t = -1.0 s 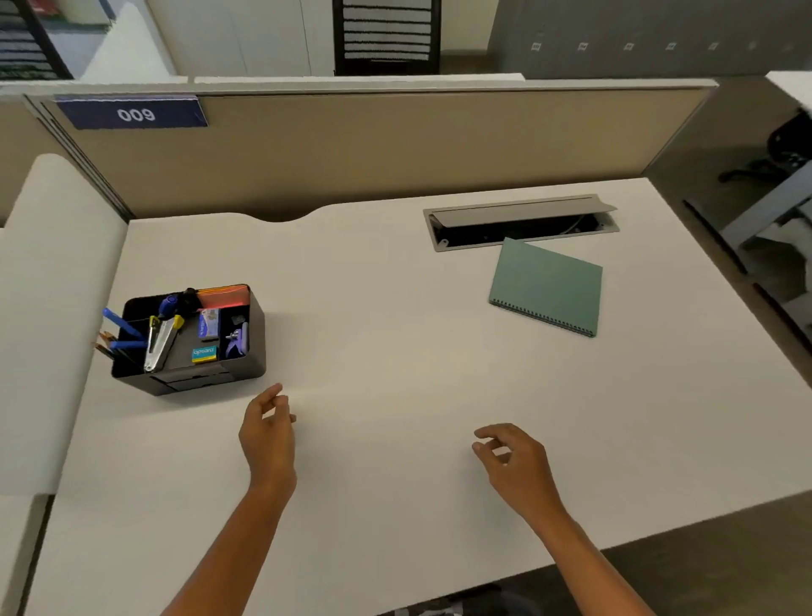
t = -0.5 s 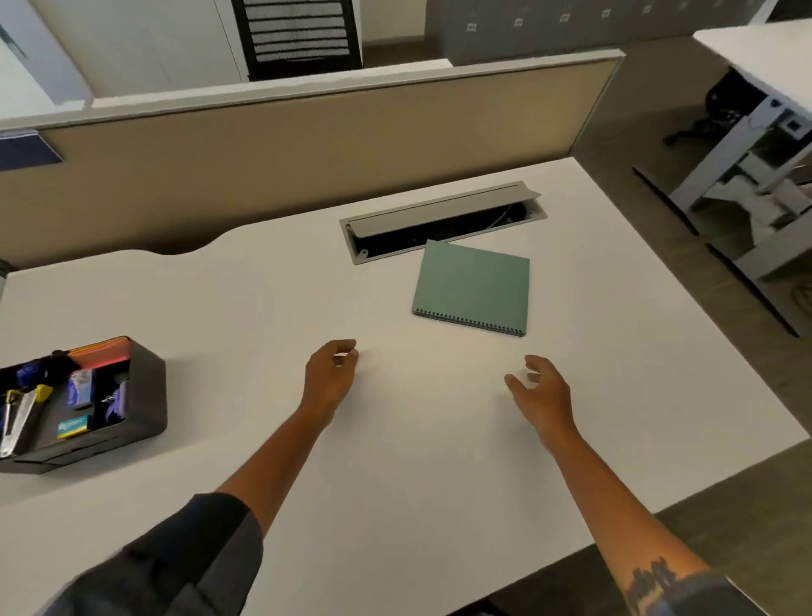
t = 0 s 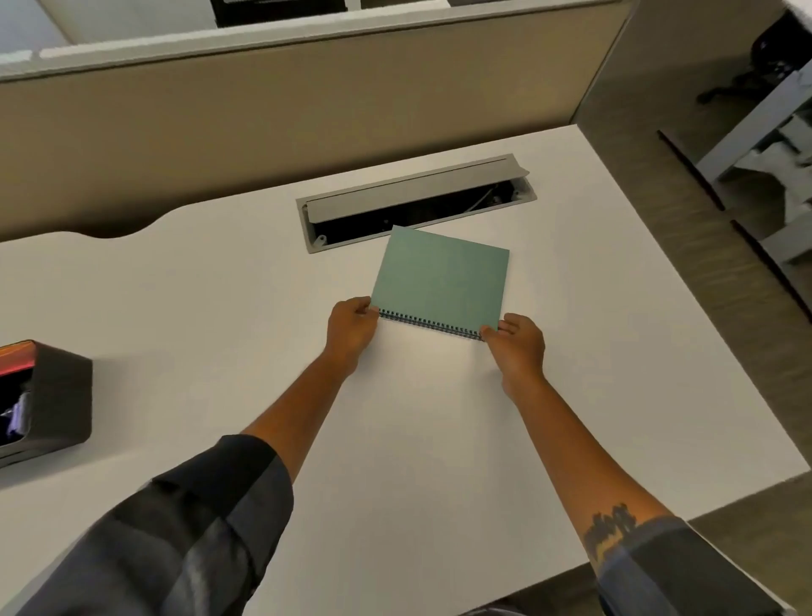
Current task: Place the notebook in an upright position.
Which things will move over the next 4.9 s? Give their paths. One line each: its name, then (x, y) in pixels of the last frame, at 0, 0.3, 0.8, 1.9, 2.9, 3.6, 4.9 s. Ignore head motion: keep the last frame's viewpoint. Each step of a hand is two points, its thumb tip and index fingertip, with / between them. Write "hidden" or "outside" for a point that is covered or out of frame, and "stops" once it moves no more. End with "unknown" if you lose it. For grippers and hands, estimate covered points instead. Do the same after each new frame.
green spiral-bound desk calendar notebook: (441, 282) (442, 278) (454, 282) (474, 252) (457, 291) (451, 277) (446, 268)
left hand: (374, 309)/(384, 309) (373, 298)/(385, 295) (372, 247)/(381, 245) (400, 233)/(395, 233) (405, 309)/(389, 274) (386, 302)/(389, 258) (376, 293)/(378, 266)
right hand: (486, 333)/(497, 326) (490, 323)/(504, 316) (529, 265)/(548, 253) (559, 234)/(568, 229) (512, 305)/(530, 283) (509, 314)/(505, 282) (502, 314)/(507, 292)

